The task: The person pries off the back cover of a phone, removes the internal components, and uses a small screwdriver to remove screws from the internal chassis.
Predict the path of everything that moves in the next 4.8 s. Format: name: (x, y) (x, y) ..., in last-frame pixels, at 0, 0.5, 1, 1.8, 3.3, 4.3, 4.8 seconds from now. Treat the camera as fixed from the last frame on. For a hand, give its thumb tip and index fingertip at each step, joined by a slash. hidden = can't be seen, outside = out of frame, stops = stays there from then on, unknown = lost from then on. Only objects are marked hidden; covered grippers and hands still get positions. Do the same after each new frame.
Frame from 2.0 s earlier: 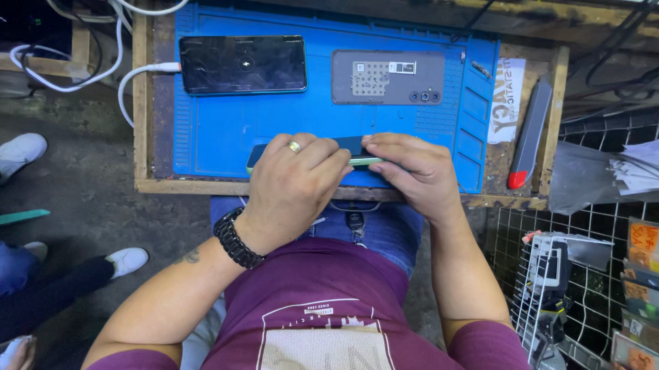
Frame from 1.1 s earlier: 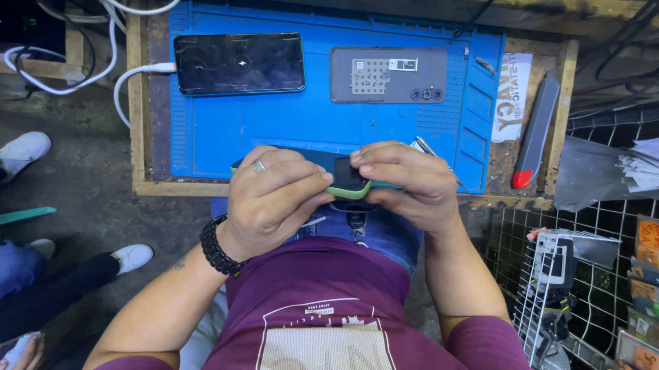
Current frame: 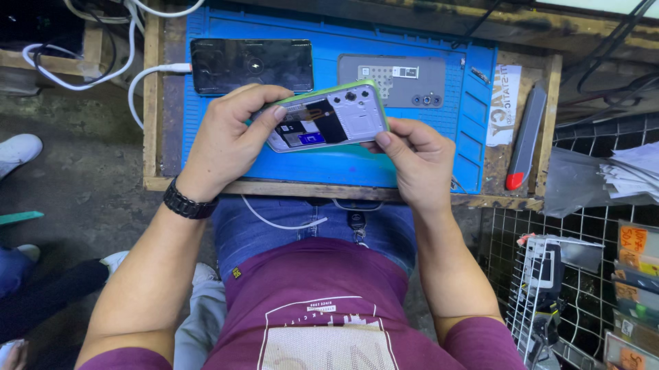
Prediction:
green-edged smartphone with no back cover: (324, 117) (332, 134) (329, 148) (361, 128) (352, 129) (361, 130) (361, 130)
left hand: (283, 111)/(291, 94) (293, 141)/(301, 122) (319, 153)/(319, 122) (370, 205)/(352, 126) (362, 197)/(328, 124) stops
right hand: (381, 135)/(379, 121) (401, 121)/(395, 108) (361, 145)/(375, 105) (378, 151)/(361, 115) (376, 148)/(355, 108) (392, 140)/(360, 117) (393, 140)/(361, 116)

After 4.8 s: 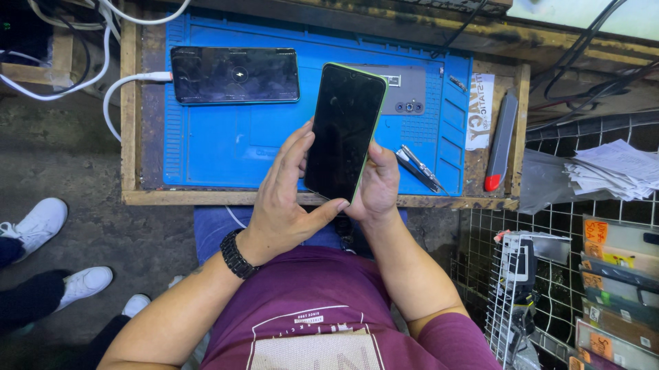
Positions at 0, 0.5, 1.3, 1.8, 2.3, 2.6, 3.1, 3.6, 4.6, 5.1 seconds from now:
green-edged smartphone with no back cover: (344, 133) (336, 130) (276, 123) (268, 132) (266, 129) (267, 129) (268, 130) (267, 130) (266, 129) (270, 135)
small SIM card tray: (391, 80) (391, 80) (391, 80) (385, 85) (385, 81) (380, 76) (385, 71) (393, 85) (392, 91) (345, 109)
left hand: (344, 203)/(309, 131) (347, 189)/(299, 106) (259, 162)/(261, 104) (248, 154)/(268, 109) (247, 155)/(268, 109) (249, 155)/(269, 109) (248, 156)/(268, 109) (248, 152)/(267, 107) (247, 153)/(267, 106) (249, 156)/(271, 114)
right hand: (376, 143)/(343, 118) (360, 158)/(341, 109) (385, 80)/(404, 81) (391, 88)/(401, 80) (388, 84)/(399, 78) (389, 80)/(395, 81) (396, 77)/(402, 78) (400, 94)/(403, 90) (401, 95)/(402, 94) (361, 105)/(356, 100)

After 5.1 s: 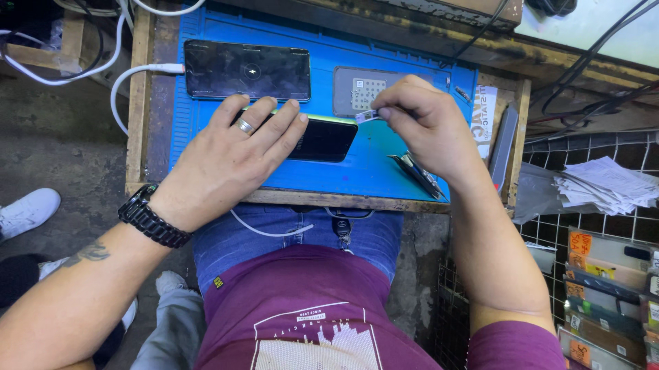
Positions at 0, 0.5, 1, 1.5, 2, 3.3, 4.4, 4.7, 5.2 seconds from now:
green-edged smartphone with no back cover: (295, 136) (297, 139) (296, 139) (297, 139) (296, 140) (317, 174) (320, 154) (320, 157) (326, 157)
small SIM card tray: (368, 115) (352, 118) (349, 120) (346, 121) hidden hidden hidden hidden hidden
small silver screwdriver: (425, 174) (425, 174) (425, 174) (425, 174) (425, 174) (425, 174) (429, 171) (433, 168) (438, 104)
black curved tweezers: (417, 177) (417, 177) (417, 177) (417, 177) (417, 177) (417, 177) (421, 171) (429, 168) hidden
left hand: (272, 155)/(299, 115) (273, 156)/(298, 119) (272, 157)/(298, 118) (271, 159)/(298, 117) (270, 159)/(298, 121) (297, 161)/(288, 171) (305, 179)/(311, 133) (307, 181)/(310, 135) (318, 160)/(318, 139)
right hand: (383, 112)/(378, 107) (368, 114)/(357, 104) (360, 116)/(344, 113) (353, 122)/(351, 116) (349, 154)/(346, 129) (370, 186)/(374, 158) (422, 182)/(433, 172) (430, 175)/(440, 169) (426, 119)/(465, 83)

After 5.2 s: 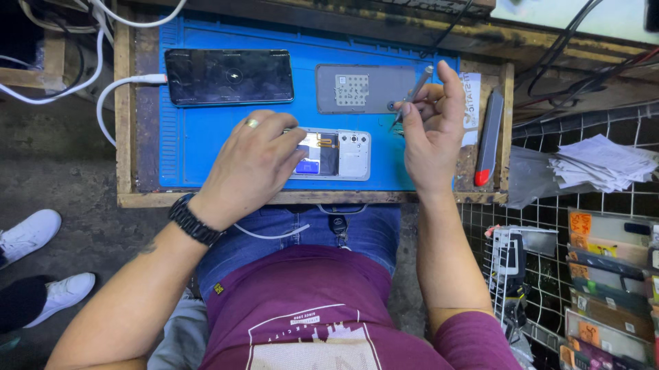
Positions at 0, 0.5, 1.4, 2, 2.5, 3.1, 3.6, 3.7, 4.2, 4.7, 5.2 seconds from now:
small silver screwdriver: (415, 92) (387, 129) (495, 207) (488, 208) (450, 168) (333, 139) (329, 139) (328, 138) (321, 130) (313, 122) (277, 112)
left hand: (303, 157)/(302, 136) (340, 129)/(337, 126) (346, 115)/(341, 116) (356, 109)/(351, 111) (282, 141)/(283, 135) (271, 158)/(273, 138) (272, 158)/(277, 142) (272, 157)/(277, 141) (270, 152)/(273, 135) (267, 148)/(268, 130) (239, 148)/(254, 106)
right hand: (407, 108)/(441, 70) (384, 132)/(385, 124) (481, 205)/(490, 212) (475, 206)/(476, 200) (456, 166)/(473, 152) (325, 147)/(364, 114) (321, 146)/(358, 114) (321, 144)/(358, 112) (315, 137)/(352, 101) (306, 131)/(338, 97) (271, 121)/(272, 91)

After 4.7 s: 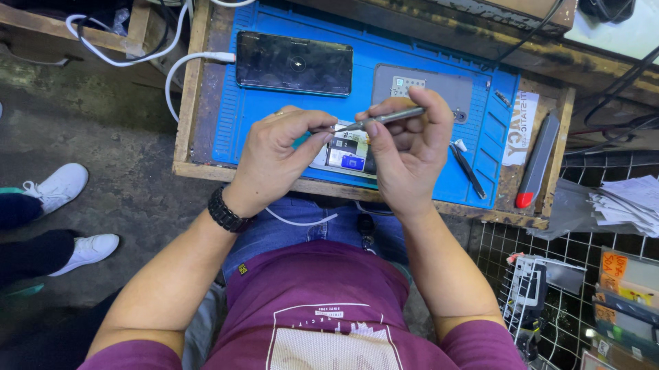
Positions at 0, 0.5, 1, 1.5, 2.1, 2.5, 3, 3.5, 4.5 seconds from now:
small silver screwdriver: (381, 119) (345, 105) (340, 105) (318, 113) hidden hidden hidden hidden (488, 178)
left hand: (328, 138)/(333, 121) (297, 135)/(321, 97) (300, 136)/(318, 96) (313, 164)/(310, 135) (318, 173)/(311, 143) (319, 172)/(310, 142) (318, 175)/(312, 146) (318, 174)/(310, 147) (398, 102)/(390, 108)
right hand: (369, 127)/(410, 97) (333, 113)/(345, 84) (328, 115)/(338, 89) (321, 115)/(333, 100) (317, 119)/(329, 107) (321, 109)/(327, 99) (318, 117)/(322, 101) (315, 115)/(320, 100) (478, 183)/(512, 172)

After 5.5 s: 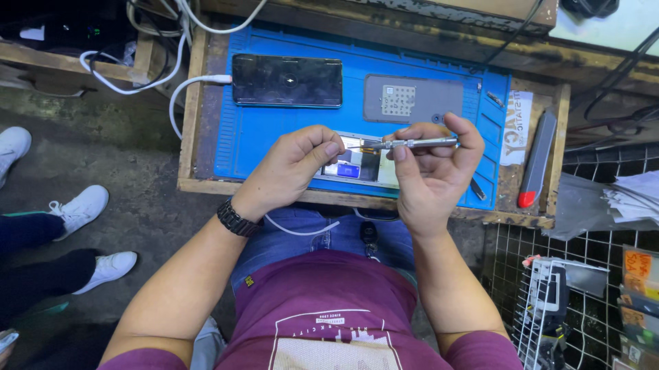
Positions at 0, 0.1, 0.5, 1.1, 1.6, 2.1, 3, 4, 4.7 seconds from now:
small silver screwdriver: (407, 144) (401, 145) (390, 149) (348, 119) (341, 118) hidden hidden hidden hidden
left hand: (337, 145)/(343, 153) (332, 146)/(340, 154) (331, 147)/(336, 154) (314, 140)/(322, 130) (303, 142)/(323, 130) (308, 165)/(303, 134) (314, 180)/(304, 132) (316, 178)/(308, 130) (316, 181)/(317, 146)
right hand: (398, 150)/(445, 124) (390, 152)/(437, 126) (377, 158)/(420, 130) (341, 130)/(356, 94) (334, 127)/(341, 104) (318, 121)/(338, 110) (325, 122)/(331, 116) (320, 124)/(335, 113) (326, 121)/(335, 109)

